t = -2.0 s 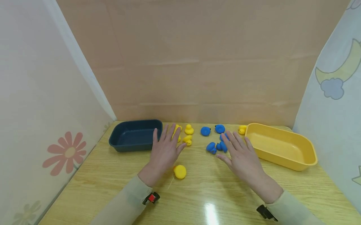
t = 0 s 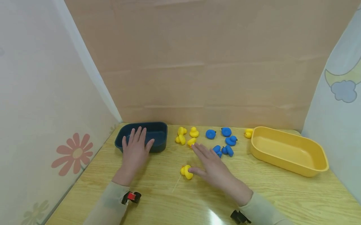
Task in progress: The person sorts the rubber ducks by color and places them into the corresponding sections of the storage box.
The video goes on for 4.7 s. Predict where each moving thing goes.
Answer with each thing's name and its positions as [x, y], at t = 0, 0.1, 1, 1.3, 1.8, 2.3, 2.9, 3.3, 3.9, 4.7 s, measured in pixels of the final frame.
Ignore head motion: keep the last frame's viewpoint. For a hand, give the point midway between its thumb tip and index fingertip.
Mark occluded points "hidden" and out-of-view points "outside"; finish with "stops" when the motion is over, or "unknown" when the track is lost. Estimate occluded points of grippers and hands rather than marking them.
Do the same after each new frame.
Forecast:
yellow rubber duck: [187, 171] [187, 171] [187, 171] [187, 171] [187, 171] [187, 171] [179, 171] [179, 171] [180, 167] [169, 142]
left hand: [150, 135] [147, 135] [130, 133] [124, 134] [118, 136] [119, 138] [123, 136] stops
right hand: [193, 159] [192, 160] [189, 167] [189, 167] [189, 169] [189, 170] [189, 172] [188, 172] [188, 169] [178, 142]

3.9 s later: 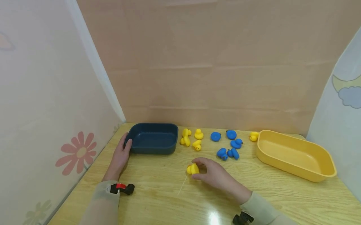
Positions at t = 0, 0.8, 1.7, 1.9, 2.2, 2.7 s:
yellow rubber duck: [193, 169] [183, 142] [169, 134] [168, 135] [164, 136] [163, 138]
right hand: [194, 171] [185, 143] [172, 136] [170, 136] [166, 137] [165, 139]

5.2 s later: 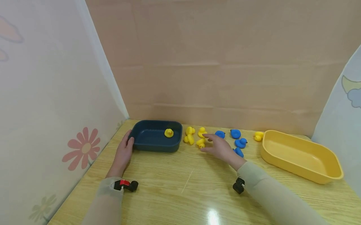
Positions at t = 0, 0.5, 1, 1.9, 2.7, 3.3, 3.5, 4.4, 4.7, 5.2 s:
yellow rubber duck: [201, 143] [201, 143] [201, 142] [202, 142] [200, 136] [191, 131] [188, 131] [178, 133] [176, 134] [175, 135]
right hand: [205, 143] [204, 144] [204, 144] [204, 144] [202, 137] [193, 132] [190, 132] [179, 135] stops

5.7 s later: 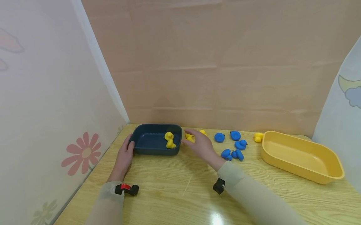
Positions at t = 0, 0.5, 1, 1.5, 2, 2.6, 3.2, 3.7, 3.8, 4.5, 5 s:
yellow plastic tray: [302, 157] [302, 157] [302, 157] [302, 157] [302, 157] [311, 157] [312, 158] [318, 161] stops
right hand: [186, 136] [203, 134] [225, 132] [245, 127] [254, 129] [262, 132] [264, 133] [267, 134] [268, 134] [266, 138] [264, 138]

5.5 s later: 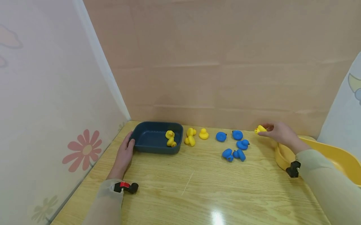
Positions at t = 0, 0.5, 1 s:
yellow rubber duck: [261, 130] [245, 124] [218, 125]
right hand: [265, 130] [248, 125] [220, 126]

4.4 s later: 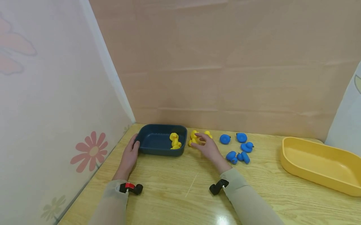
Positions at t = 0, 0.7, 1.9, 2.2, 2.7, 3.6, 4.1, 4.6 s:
yellow rubber duck: [193, 142] [194, 142] [194, 143] [194, 139] [188, 137] [175, 140] [175, 142] [174, 145]
right hand: [196, 140] [196, 143] [197, 143] [196, 140] [191, 137] [177, 141] stops

